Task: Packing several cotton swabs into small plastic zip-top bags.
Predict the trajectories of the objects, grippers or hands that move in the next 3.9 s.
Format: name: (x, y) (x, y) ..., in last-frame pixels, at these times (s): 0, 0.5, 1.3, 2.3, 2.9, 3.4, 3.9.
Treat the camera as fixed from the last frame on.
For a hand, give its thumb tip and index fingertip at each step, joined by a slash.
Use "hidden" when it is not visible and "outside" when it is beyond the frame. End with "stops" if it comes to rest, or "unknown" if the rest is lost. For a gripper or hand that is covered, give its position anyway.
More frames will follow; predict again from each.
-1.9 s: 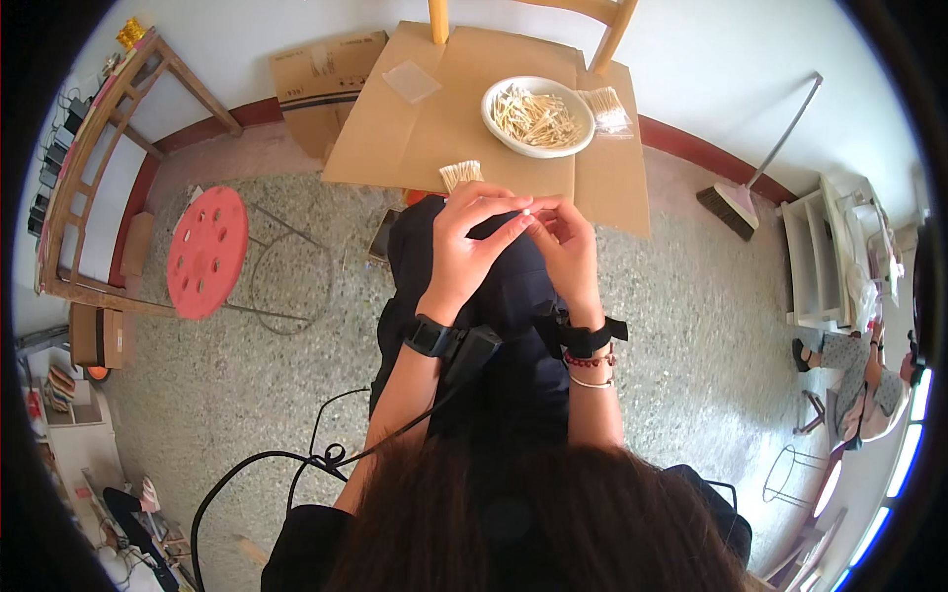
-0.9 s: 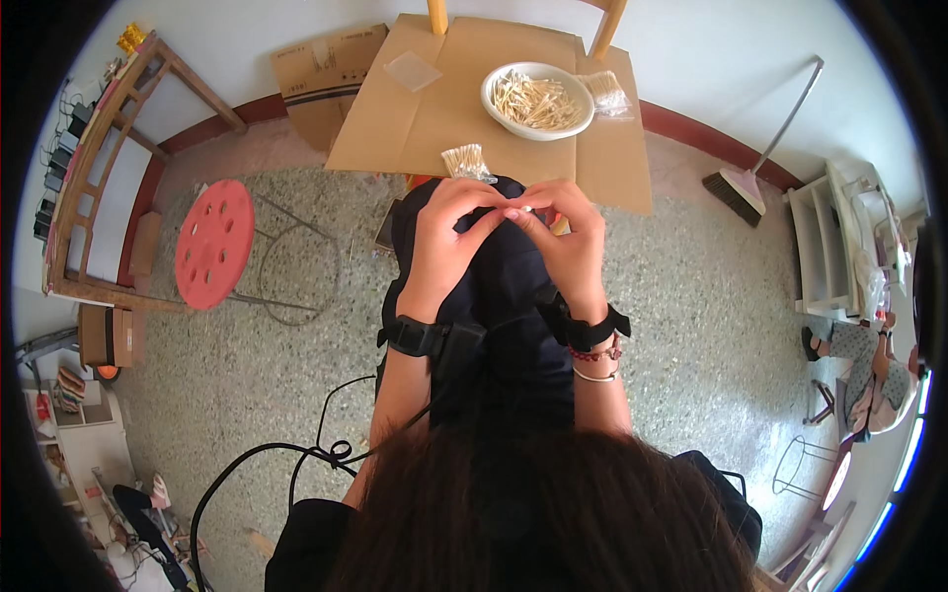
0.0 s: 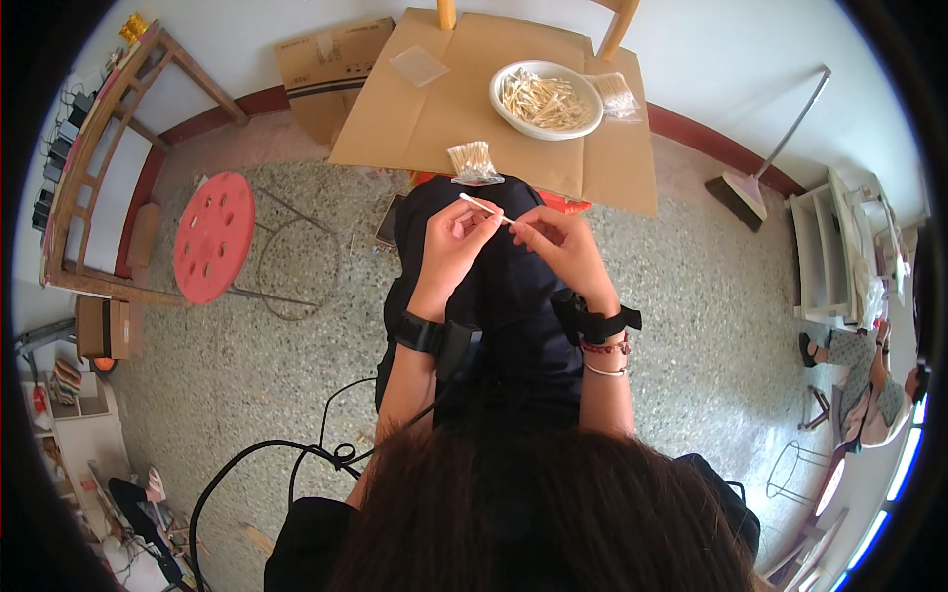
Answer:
left hand: (499, 218)/(498, 210) (465, 184)/(454, 175) (482, 193)/(478, 190) (478, 192)/(477, 181) (476, 190)/(454, 159) stops
right hand: (520, 227)/(518, 228) (512, 218)/(513, 227) (491, 194)/(495, 206) (484, 182)/(485, 184) (487, 183)/(485, 184) (483, 187)/(480, 194) (478, 183)/(470, 191)

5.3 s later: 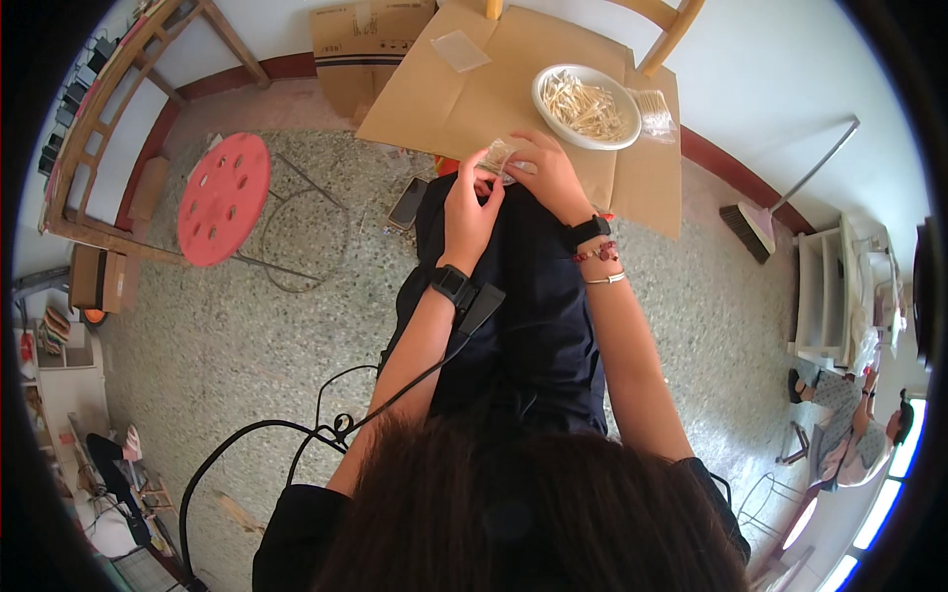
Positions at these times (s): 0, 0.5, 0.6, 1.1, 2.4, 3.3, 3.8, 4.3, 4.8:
wooden cotton swab: hidden hidden hidden hidden hidden hidden hidden (623, 124) (587, 180)
left hand: (503, 184)/(487, 151) (507, 185)/(492, 154) (507, 186)/(493, 153) (508, 188)/(496, 154) (493, 176)/(494, 156) (489, 183)/(482, 158) (479, 182)/(467, 155) (477, 182)/(472, 160) (564, 193)/(558, 165)
right hand: (510, 171)/(506, 163) (523, 178)/(525, 172) (525, 178)/(527, 173) (521, 185)/(522, 178) (565, 142)/(561, 135) (593, 124)/(591, 123) (594, 120)/(594, 122) (621, 127)/(626, 125) (582, 186)/(593, 177)

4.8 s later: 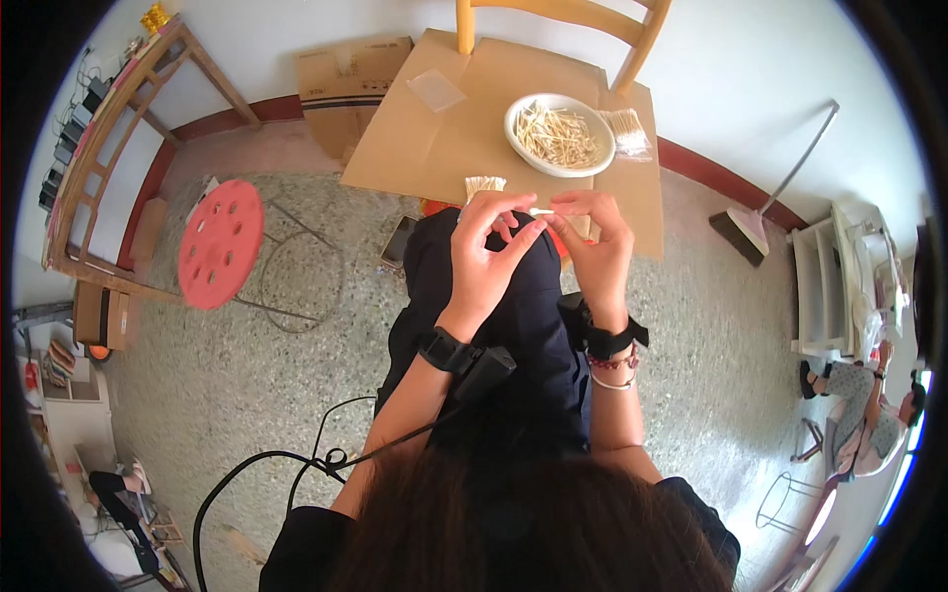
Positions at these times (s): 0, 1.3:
wooden cotton swab: (554, 212) (542, 272)
left hand: (532, 227)/(524, 201) (523, 270)/(527, 255)
right hand: (550, 219)/(559, 209) (548, 281)/(551, 265)

